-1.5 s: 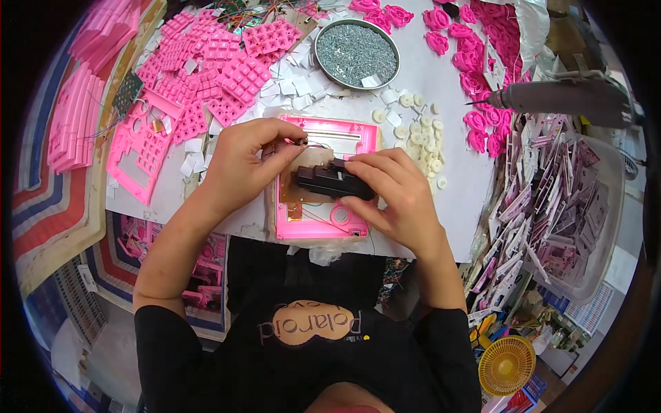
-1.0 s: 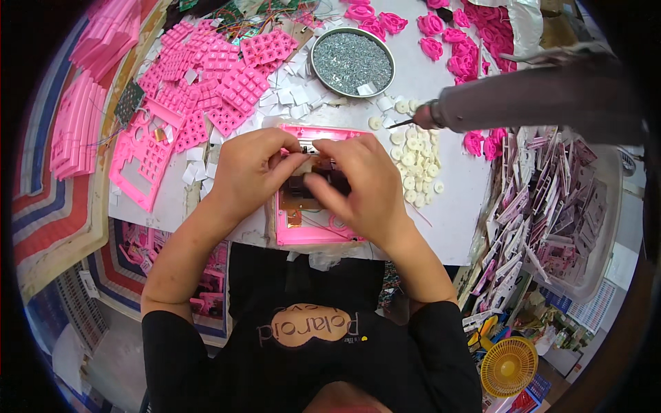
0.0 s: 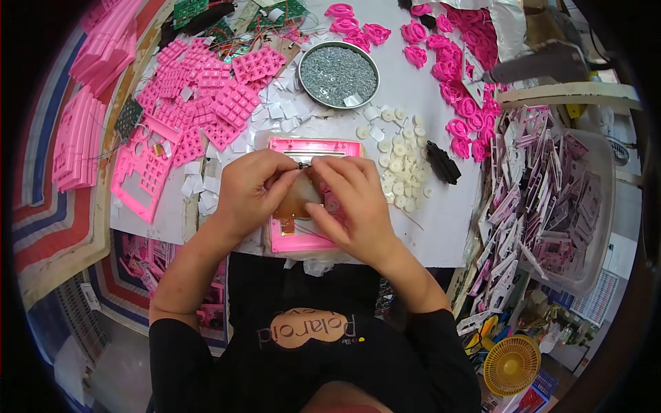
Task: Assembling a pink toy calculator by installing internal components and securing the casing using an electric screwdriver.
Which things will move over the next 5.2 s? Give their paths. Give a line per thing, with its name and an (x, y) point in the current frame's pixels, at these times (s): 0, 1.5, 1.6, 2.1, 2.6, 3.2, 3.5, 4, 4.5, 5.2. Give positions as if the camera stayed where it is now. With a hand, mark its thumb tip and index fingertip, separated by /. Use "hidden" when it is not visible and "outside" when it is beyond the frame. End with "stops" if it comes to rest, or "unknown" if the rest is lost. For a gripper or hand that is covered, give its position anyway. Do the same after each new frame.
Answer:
black plastic roller module: hidden hidden hidden hidden (317, 195) (313, 197) (318, 201) (326, 208) (308, 209) (311, 209)
small switch with thin wires: (305, 165) hidden hidden hidden (297, 154) (303, 177) hidden hidden hidden hidden
left hand: (292, 172)/(291, 166) (299, 182)/(299, 174) (304, 186)/(303, 179) (295, 180)/(293, 174) (285, 161)/(283, 156) (291, 174)/(293, 167) (295, 185)/(302, 176) (287, 193)/(298, 183) (292, 187)/(293, 180) (290, 186)/(290, 182)
right hand: (315, 207)/(319, 162) (309, 19)/(317, 6) outside outside (327, 194)/(304, 174) (340, 209)/(322, 171) (342, 212)/(322, 175) (339, 216)/(311, 180) (329, 206)/(306, 190) (334, 204)/(311, 177)

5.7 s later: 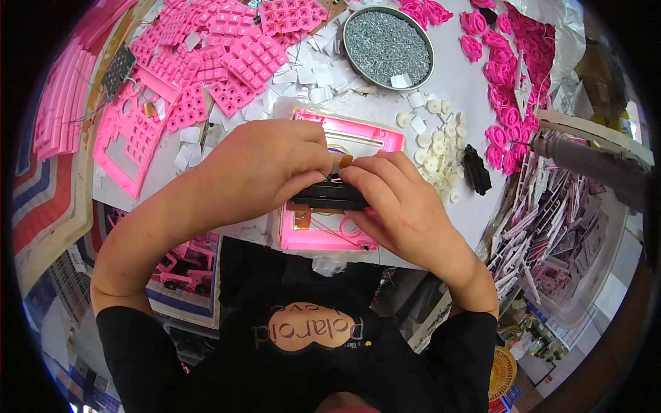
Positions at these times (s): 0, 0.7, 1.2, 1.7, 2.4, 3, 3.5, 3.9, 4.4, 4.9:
grey electric screwdriver: (597, 167) (597, 167) (597, 167) (586, 125) (562, 185) (510, 261) (507, 267) (494, 277) (496, 270) (503, 240)
black plastic roller module: (330, 194) (329, 194) (327, 196) (336, 178) (344, 176) (340, 189) (339, 192) (335, 193) (334, 194) (340, 193)
left hand: (311, 179)/(318, 169) (315, 177)/(312, 168) (328, 168)/(320, 163) (367, 41)/(360, 38) (314, 200)/(325, 164) (307, 213)/(308, 184) (309, 219)/(313, 181) (308, 213)/(310, 189) (309, 202)/(308, 191) (313, 210)/(316, 185)
right hand: (360, 215)/(347, 171) (360, 202)/(343, 176) (357, 210)/(347, 179) (617, 145)/(618, 111) (552, 164)/(564, 122) (412, 275)/(443, 226) (390, 269)/(420, 231) (352, 294)/(393, 231) (339, 280)/(380, 223) (369, 281)/(410, 156)

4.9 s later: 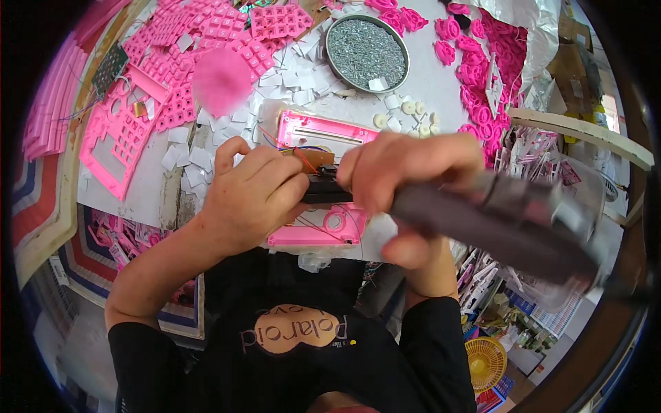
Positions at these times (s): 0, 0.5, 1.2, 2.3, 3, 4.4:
grey electric screwdriver: (480, 222) (563, 100) (563, 100) (552, 132) (542, 236) (497, 148)
black plastic roller module: (323, 189) (344, 151) (343, 140) (373, 145) stops
left hand: (297, 208)/(300, 182) (301, 191)/(283, 121) (301, 179)/(311, 132) (372, 49)/(372, 40) (348, 176)/(346, 172) (339, 156)/(346, 141)
right hand: (361, 260)/(392, 144) (363, 164)/(358, 145) (424, 157)/(472, 125) (504, 104)/(502, 75) (523, 242)/(521, 183) (386, 118)/(409, 111)

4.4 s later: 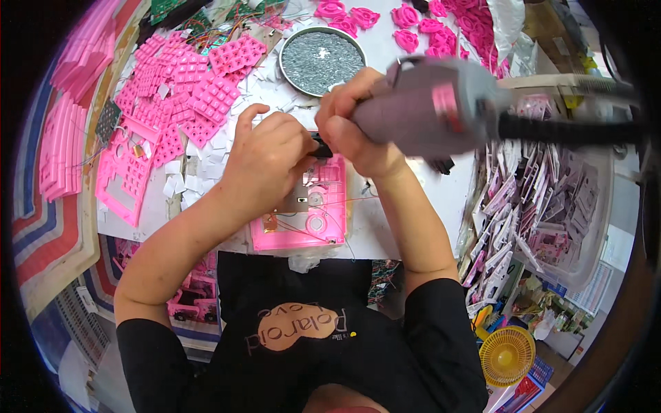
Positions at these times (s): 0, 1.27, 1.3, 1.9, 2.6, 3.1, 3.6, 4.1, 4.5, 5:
grey electric screwdriver: (418, 112) (552, 78) stops
round pink dial knob: hidden (315, 174) (310, 172) (318, 197) stops
pink casing panel with keypad holes: hidden hidden hidden hidden hidden (144, 182) (251, 142) (273, 171) (286, 171) (284, 166)
Hello Kitty printed faceplate: hidden hidden hidden hidden hidden (530, 105) (462, 238) (301, 186) (282, 210) (226, 235)
left hand: (309, 162)/(311, 147) (307, 178)/(298, 171) (303, 179)/(294, 174) (117, 146)/(112, 137) (95, 39)/(92, 35) (147, 177)/(150, 141) (196, 219)/(217, 147) (216, 224)/(242, 174) (248, 213)/(249, 179) (209, 215)/(144, 148)
right hand: (320, 119)/(342, 105) (331, 181)/(343, 141) (328, 184)/(340, 152) (328, 188)/(334, 182) (322, 192)/(326, 181) (513, 113)/(522, 115) (452, 247)/(460, 240) (263, 245)/(253, 228) (339, 212)/(326, 160) (324, 211)/(310, 178)

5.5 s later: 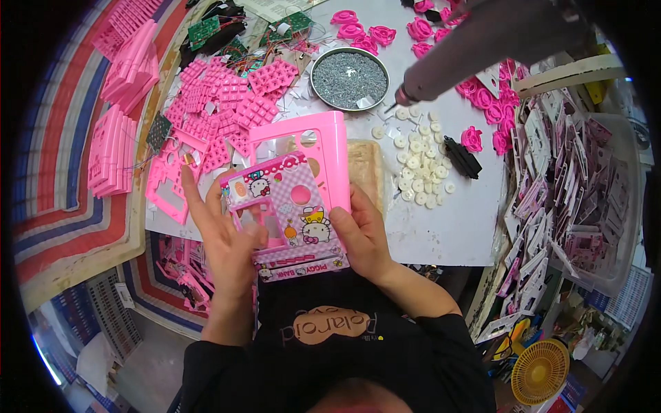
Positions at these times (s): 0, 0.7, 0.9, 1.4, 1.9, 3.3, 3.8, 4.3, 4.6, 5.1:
pink casing panel with keypad holes: (303, 176) (296, 191) (295, 193) (291, 192) (291, 193) (333, 194) stops
small white plastic disc: hidden hidden hidden hidden hidden hidden hidden (342, 246) (341, 237) (343, 217)
left hand: (260, 221)/(205, 161) (283, 209)/(243, 152) (286, 209)/(247, 150) (272, 197)/(237, 151) (222, 154)/(246, 159) (284, 236)/(297, 215) (324, 247)/(338, 214) (341, 237)/(340, 255) (343, 245)/(342, 246) (300, 212)/(300, 200)
right hand: (331, 210)/(322, 191) (328, 235)/(314, 206) (328, 234)/(313, 207) (315, 256)/(306, 195) (325, 253)/(323, 199) (375, 242)/(365, 206) (405, 151)/(409, 141) (358, 252)/(352, 241) (350, 241)/(353, 231) (356, 199)/(359, 190)

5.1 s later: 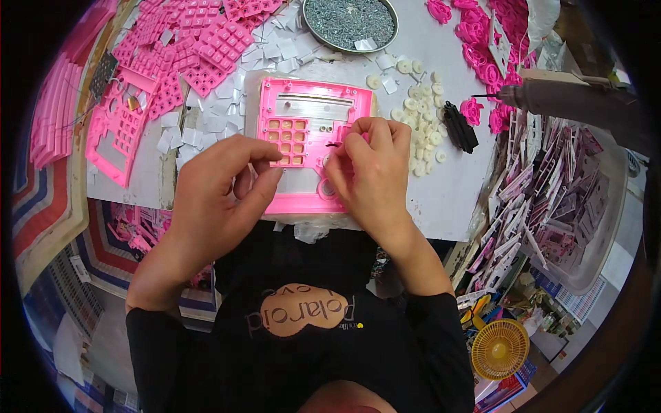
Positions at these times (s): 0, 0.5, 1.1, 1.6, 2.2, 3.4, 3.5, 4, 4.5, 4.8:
grey electric screwdriver: (573, 103) (573, 103) (554, 83) (517, 246) (522, 236) (525, 210) (526, 210) (526, 216) (529, 209) (507, 205)
small white plastic disc: (327, 180) (331, 156) (334, 163) (334, 163) hidden (333, 161) stops
left hand: (272, 172)/(274, 155) (336, 15)/(329, 14) (353, 125)/(348, 117) (332, 196)/(337, 191) (336, 194)/(339, 177) (301, 192)/(327, 164) (299, 189)/(327, 165) (308, 203)/(330, 163) (305, 197)/(328, 165) (301, 189)/(321, 168)
right hand: (338, 157)/(344, 146) (338, 156)/(349, 138) (554, 104)/(544, 17) (450, 282)/(484, 223) (469, 261)/(497, 206) (472, 220)/(491, 174) (468, 220)/(489, 174) (466, 224)/(491, 180) (471, 213)/(488, 168) (411, 199)/(443, 163)

